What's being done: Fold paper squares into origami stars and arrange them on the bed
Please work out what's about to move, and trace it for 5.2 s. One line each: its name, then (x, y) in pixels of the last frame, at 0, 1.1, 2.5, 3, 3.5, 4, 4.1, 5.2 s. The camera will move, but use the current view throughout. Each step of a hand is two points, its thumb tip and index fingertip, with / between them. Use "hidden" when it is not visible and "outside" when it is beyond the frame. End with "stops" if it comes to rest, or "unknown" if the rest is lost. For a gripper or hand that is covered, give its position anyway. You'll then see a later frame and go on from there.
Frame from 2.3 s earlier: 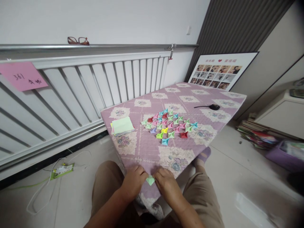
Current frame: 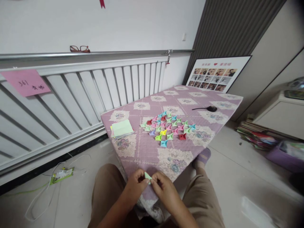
light green folded origami star: (148, 177) (151, 185) (153, 184) (152, 179) (152, 182) (152, 185) (152, 185) (150, 181)
left hand: (148, 180)/(148, 180) (150, 184)/(146, 188) (152, 183)/(149, 183) (152, 184)/(152, 178) (152, 186)/(148, 189) (150, 189)/(147, 191) (150, 189)/(147, 191) (145, 177)/(148, 178)

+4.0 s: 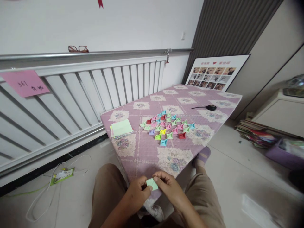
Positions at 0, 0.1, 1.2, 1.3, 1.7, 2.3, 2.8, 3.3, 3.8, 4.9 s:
light green folded origami star: (152, 184) (152, 184) (150, 180) (149, 179) (148, 178) (148, 179) (148, 179) (148, 179) (149, 180) (148, 176)
left hand: (150, 188)/(147, 190) (150, 188)/(147, 190) (145, 176)/(148, 177) (145, 175)/(147, 176) (144, 176)/(146, 176) (144, 175)/(146, 177) (145, 175)/(146, 176) (145, 175)/(146, 176) (145, 176)/(145, 180) (145, 188)/(149, 181)

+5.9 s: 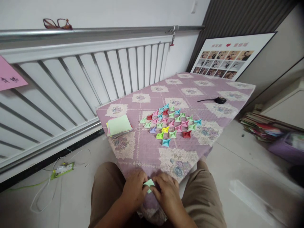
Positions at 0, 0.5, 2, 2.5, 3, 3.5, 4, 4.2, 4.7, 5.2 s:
light green folded origami star: (149, 184) (150, 182) (150, 177) (150, 177) (150, 177) (150, 180) (152, 180) (153, 175) (152, 173) (155, 173)
left hand: (145, 186)/(147, 183) (146, 180)/(147, 182) (146, 177)/(145, 181) (145, 176)/(145, 175) (145, 179)/(147, 178) (148, 183)/(149, 181) (146, 177)/(148, 181) (145, 174)/(146, 177) (143, 172)/(145, 174) (145, 178)/(150, 173)
right hand: (153, 186)/(151, 182) (152, 181)/(151, 183) (153, 176)/(157, 181) (154, 175)/(156, 178) (155, 178)/(155, 179) (155, 180)/(154, 182) (154, 178)/(157, 183) (158, 173)/(159, 180) (159, 172)/(160, 177) (165, 173)/(162, 171)

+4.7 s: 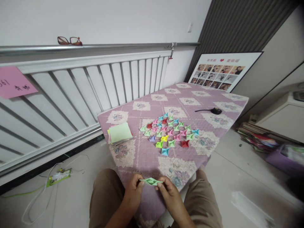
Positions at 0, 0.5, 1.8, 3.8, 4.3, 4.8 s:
light green folded origami star: (152, 182) (153, 183) (182, 153) (178, 150) stops
light green paper square: (120, 133) (120, 133) (120, 133) (122, 132) (120, 130) (132, 144)
left hand: (142, 181)/(144, 183) (144, 187)/(149, 182) (144, 174)/(148, 176) (122, 138)/(123, 137) (124, 137)/(122, 135) (128, 152)/(132, 151)
right hand: (158, 182)/(158, 187) (164, 182)/(161, 181) (184, 157)/(183, 160) unknown

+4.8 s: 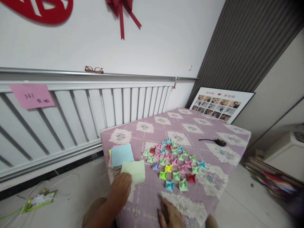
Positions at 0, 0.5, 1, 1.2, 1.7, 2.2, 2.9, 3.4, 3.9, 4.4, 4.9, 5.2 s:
light green paper square: (133, 172) (147, 213) (146, 215) (146, 211) stops
left hand: (128, 181)/(132, 180) outside outside/(134, 204) (130, 220)/(133, 203) (133, 217)/(138, 201) outside/(149, 216) outside/(150, 220) outside/(150, 215) outside/(143, 210) outside/(142, 210) outside/(142, 211) (132, 220)/(137, 206)
right hand: (161, 211)/(161, 199) (163, 227)/(154, 215) (158, 227)/(154, 219) (156, 221)/(156, 221) (158, 212)/(156, 214) (159, 210)/(160, 217) (161, 214)/(158, 198) outside/(140, 205) outside/(139, 206) outside/(151, 214) (146, 226)/(140, 219) (148, 226)/(143, 218)

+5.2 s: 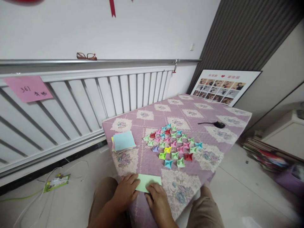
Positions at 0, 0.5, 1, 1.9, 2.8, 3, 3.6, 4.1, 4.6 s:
light green paper square: (147, 183) (147, 186) (147, 185) (146, 185) (149, 186) (149, 184) (150, 188) (141, 207) (150, 193)
left hand: (136, 191)/(141, 181) (139, 195)/(143, 194) (135, 187)/(136, 190) (134, 182)/(133, 185) (142, 192)/(144, 185) (141, 188)/(143, 186) (144, 194)/(143, 197) (140, 177)/(141, 182) (150, 222)/(150, 193)
right hand: (150, 194)/(146, 189) (150, 196)/(145, 194) (149, 193)/(149, 198) (148, 189)/(150, 193) (161, 188)/(157, 187) (155, 191)/(154, 188) (150, 196)/(148, 198) (148, 194)/(148, 200) (158, 188)/(158, 190)

